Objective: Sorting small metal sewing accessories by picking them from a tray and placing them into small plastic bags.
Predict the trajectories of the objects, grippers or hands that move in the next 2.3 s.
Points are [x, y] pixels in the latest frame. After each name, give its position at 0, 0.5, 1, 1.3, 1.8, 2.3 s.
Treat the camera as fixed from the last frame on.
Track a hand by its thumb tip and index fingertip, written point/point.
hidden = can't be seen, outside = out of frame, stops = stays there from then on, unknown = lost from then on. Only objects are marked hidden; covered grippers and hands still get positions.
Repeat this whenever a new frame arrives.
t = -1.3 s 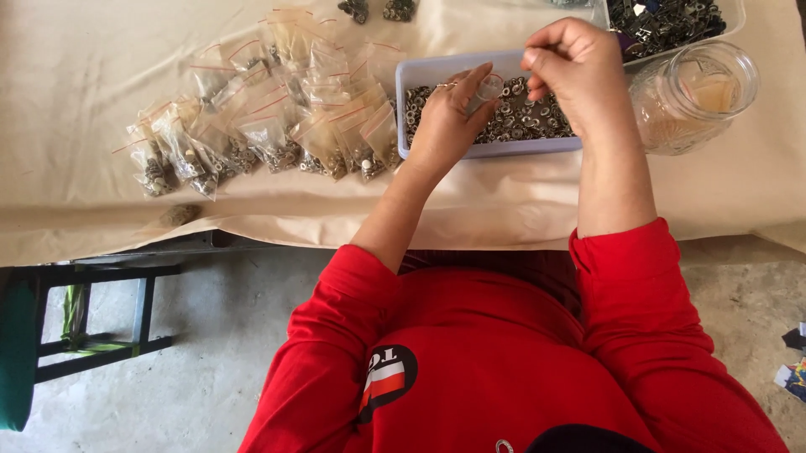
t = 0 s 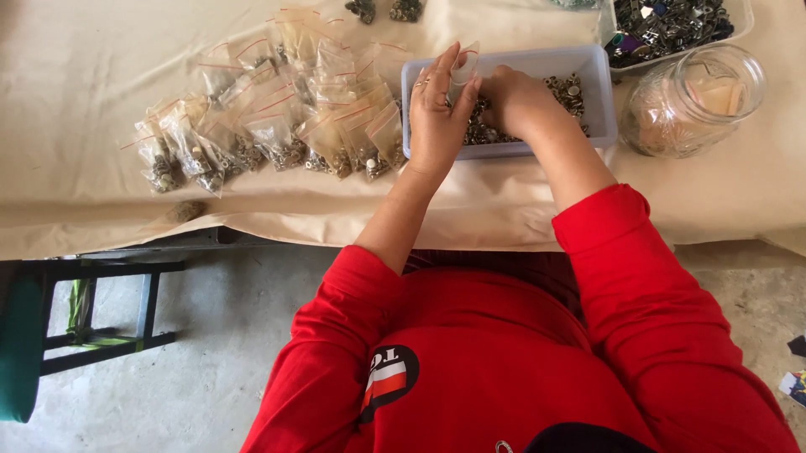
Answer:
small clear zip bag: [462, 70] [474, 80] [485, 90] [484, 89] [499, 94] [500, 97]
small silver metal button: hidden hidden [535, 79] [529, 80] [520, 66] hidden
left hand: [474, 82]/[456, 45] [489, 90]/[475, 54] [495, 102]/[485, 62] [494, 100]/[484, 62] [507, 107]/[499, 62] [507, 113]/[503, 53]
right hand: [489, 112]/[490, 105] [511, 100]/[511, 99] [529, 86]/[534, 71] [528, 80]/[537, 79] [519, 71]/[519, 60] [528, 99]/[519, 94]

